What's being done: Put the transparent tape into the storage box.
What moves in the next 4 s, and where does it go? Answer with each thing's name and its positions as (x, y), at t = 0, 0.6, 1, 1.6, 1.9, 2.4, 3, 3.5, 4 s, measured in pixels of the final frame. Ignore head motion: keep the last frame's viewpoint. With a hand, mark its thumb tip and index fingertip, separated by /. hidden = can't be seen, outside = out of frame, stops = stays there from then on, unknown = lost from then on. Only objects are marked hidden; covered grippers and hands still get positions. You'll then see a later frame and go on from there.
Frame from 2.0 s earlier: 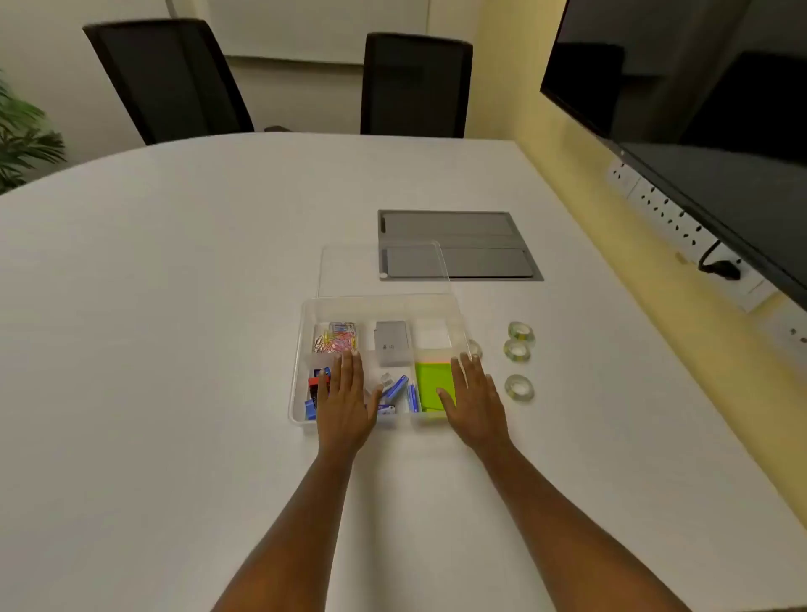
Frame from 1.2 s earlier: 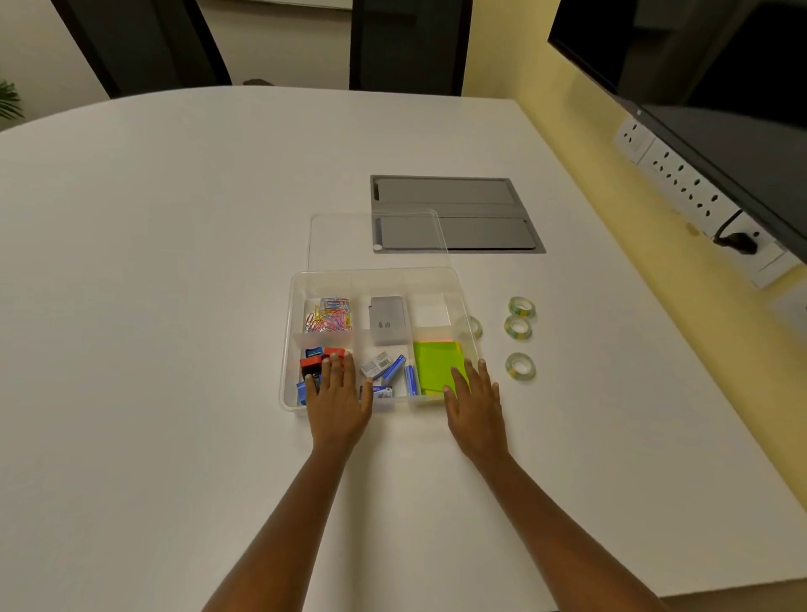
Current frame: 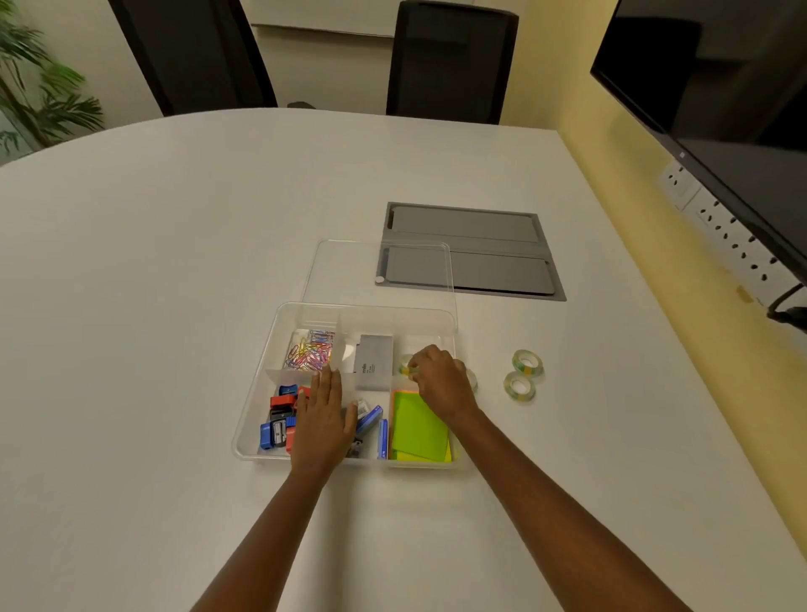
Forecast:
transparent tape roll: (409, 366) (411, 349) stops
transparent tape roll: (470, 380) (467, 378) (466, 357) (468, 385) (473, 345) (407, 329) stops
transparent tape roll: (520, 386) (520, 386) (520, 386) (520, 386) (520, 386) (520, 386) (491, 362) (432, 350) (429, 364)
left hand: (353, 398)/(330, 367) (354, 386)/(347, 358) (353, 388)/(347, 364) stops
right hand: (418, 369)/(413, 359) (472, 396)/(468, 385) (483, 363)/(469, 353) (461, 409)/(458, 381) (467, 365)/(479, 343) (447, 353)/(444, 334) (485, 374)/(494, 373) (433, 352)/(435, 336) (517, 387)/(528, 372)

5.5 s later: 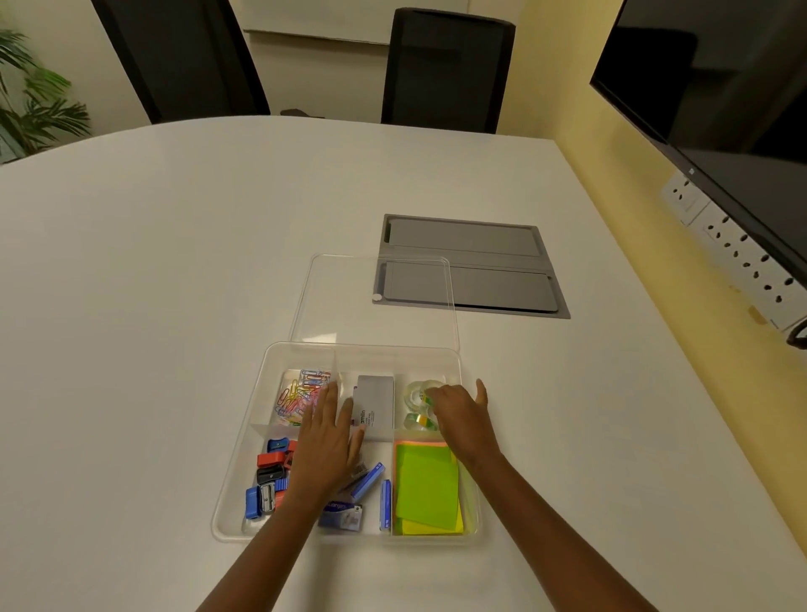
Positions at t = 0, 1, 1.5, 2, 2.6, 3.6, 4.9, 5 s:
transparent tape roll: (420, 420) (420, 420) (405, 417) (418, 380) (424, 379) (427, 379) stops
left hand: (365, 423)/(349, 394) (362, 403)/(350, 430) (365, 410)/(353, 425) (360, 403)/(350, 435) (361, 407)/(352, 433) (363, 409)/(351, 436) (359, 416)/(353, 429) (357, 418)/(355, 417)
right hand: (442, 406)/(428, 384) (436, 401)/(426, 390) (418, 404)/(409, 405) (429, 378)/(426, 376) (440, 402)/(425, 390) (418, 406)/(416, 391) (425, 390)/(416, 372) (435, 389)/(427, 363)

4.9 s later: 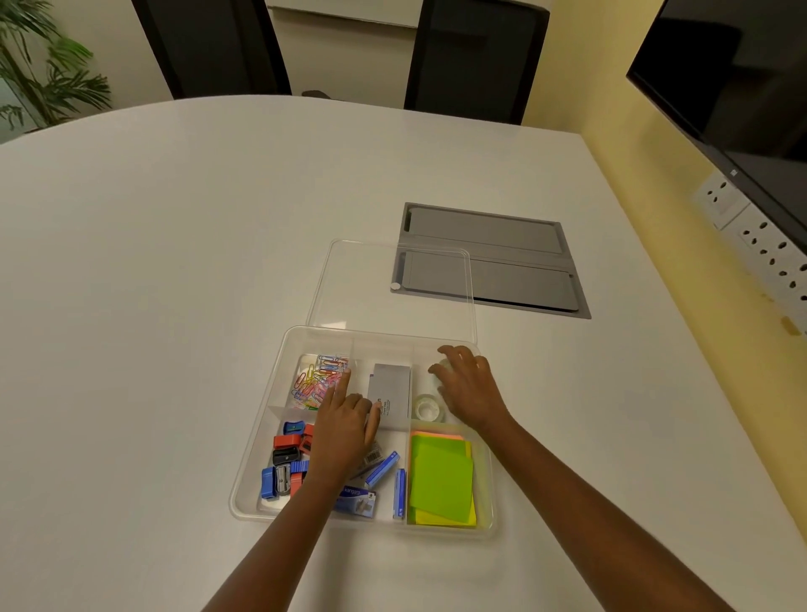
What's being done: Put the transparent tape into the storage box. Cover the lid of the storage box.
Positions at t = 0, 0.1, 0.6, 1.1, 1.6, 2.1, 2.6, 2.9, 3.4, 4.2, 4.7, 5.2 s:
clear plastic storage box: (371, 429) (371, 429) (371, 429) (381, 418) (384, 390) stops
clear plastic lid: (395, 290) (395, 290) (395, 290) (395, 290) (395, 290) (395, 290) (397, 264) (397, 259) (406, 253) (410, 252) (391, 322) (382, 366)
transparent tape roll: (445, 376) (445, 377) (449, 345) stops
left hand: (376, 403)/(368, 416) (374, 405)/(371, 405) (288, 400)/(269, 367) (299, 396)/(287, 377) (291, 353)/(292, 347) (293, 284)/(308, 302) (306, 286)/(311, 271) (297, 260)/(299, 256) (282, 240)/(281, 235) (271, 265)/(278, 260) (274, 337)/(274, 330) (272, 374)/(268, 369)
right hand: (442, 382)/(433, 363) (453, 381)/(445, 355) (480, 413)/(484, 392) (481, 399)/(484, 383) (481, 369)/(483, 356) (482, 316)/(471, 332) (489, 310)/(479, 290) (490, 269)/(487, 263) (518, 213)/(531, 199) (533, 290)/(531, 275) (501, 365)/(499, 347) (486, 406)/(491, 388)

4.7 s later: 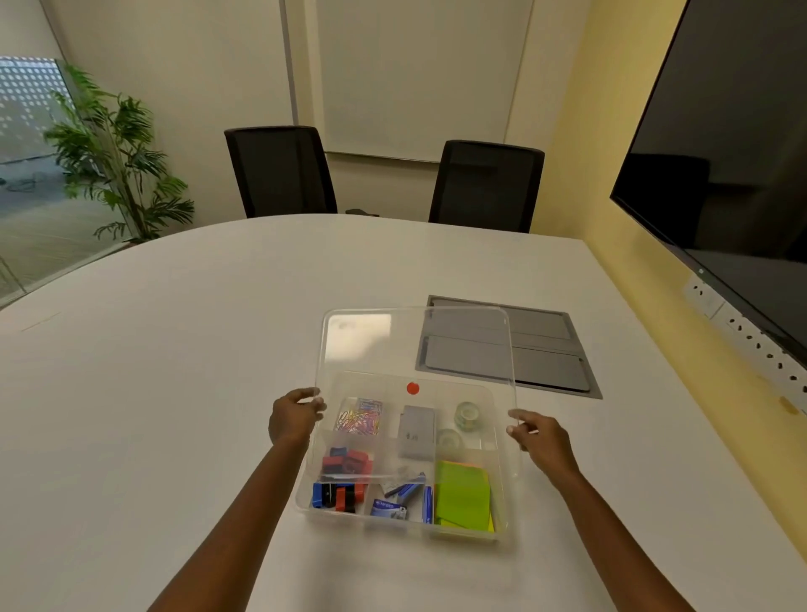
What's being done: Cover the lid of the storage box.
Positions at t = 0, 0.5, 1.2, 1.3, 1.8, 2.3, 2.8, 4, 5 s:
clear plastic lid: (415, 392) (406, 433) (406, 442) (405, 441) (407, 441) (409, 441) (405, 435) (409, 441) (406, 457)
left hand: (319, 399)/(318, 393) (313, 433)/(309, 429) (309, 456)/(304, 448) (310, 455)/(303, 449) (306, 459)/(301, 466) (301, 477)/(303, 483) (298, 467)/(302, 474) (329, 467)/(314, 437) (389, 413)/(379, 388)
right hand: (512, 431)/(510, 416) (501, 472)/(506, 456) (501, 488)/(499, 490) (502, 486)/(500, 493) (508, 510)/(503, 513) (501, 522)/(498, 522) (508, 510)/(503, 504) (433, 482)/(450, 454) (465, 409)/(483, 384)

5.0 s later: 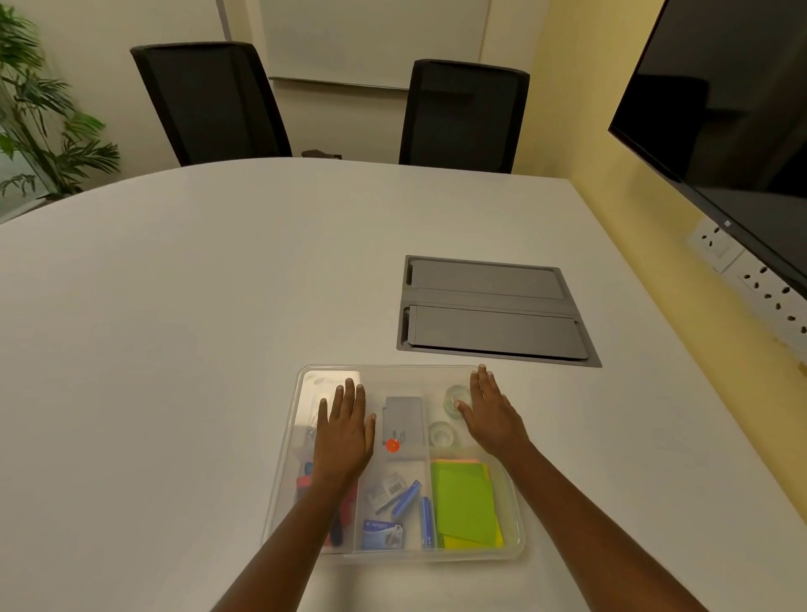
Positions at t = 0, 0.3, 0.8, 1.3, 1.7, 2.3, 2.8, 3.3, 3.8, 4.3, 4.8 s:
clear plastic storage box: (395, 464) (395, 464) (395, 464) (395, 464) (395, 464) (395, 464) (395, 464) (395, 464) (395, 467) (403, 438) (408, 410)
clear plastic lid: (393, 449) (394, 450) (395, 449) (394, 450) (395, 450) (395, 450) (394, 449) (394, 454) (394, 453) (400, 425) (407, 396)
left hand: (370, 413)/(357, 381) (370, 412)/(358, 381) (370, 406)/(352, 376) (342, 390)/(317, 360) (346, 390)/(320, 361) (354, 383)/(339, 355) (329, 413)/(315, 378) (311, 478)/(288, 438) (281, 479)/(272, 472) (289, 435)/(295, 448) (305, 400)/(311, 413)
right hand: (459, 398)/(477, 367) (459, 398)/(477, 369) (460, 399)/(477, 370) (461, 400)/(475, 370) (462, 400)/(476, 370) (403, 391)/(411, 361) (445, 418)/(455, 390) (467, 478)/(478, 437) (495, 470)/(516, 445) (500, 448)/(496, 459) (500, 422)/(498, 424)

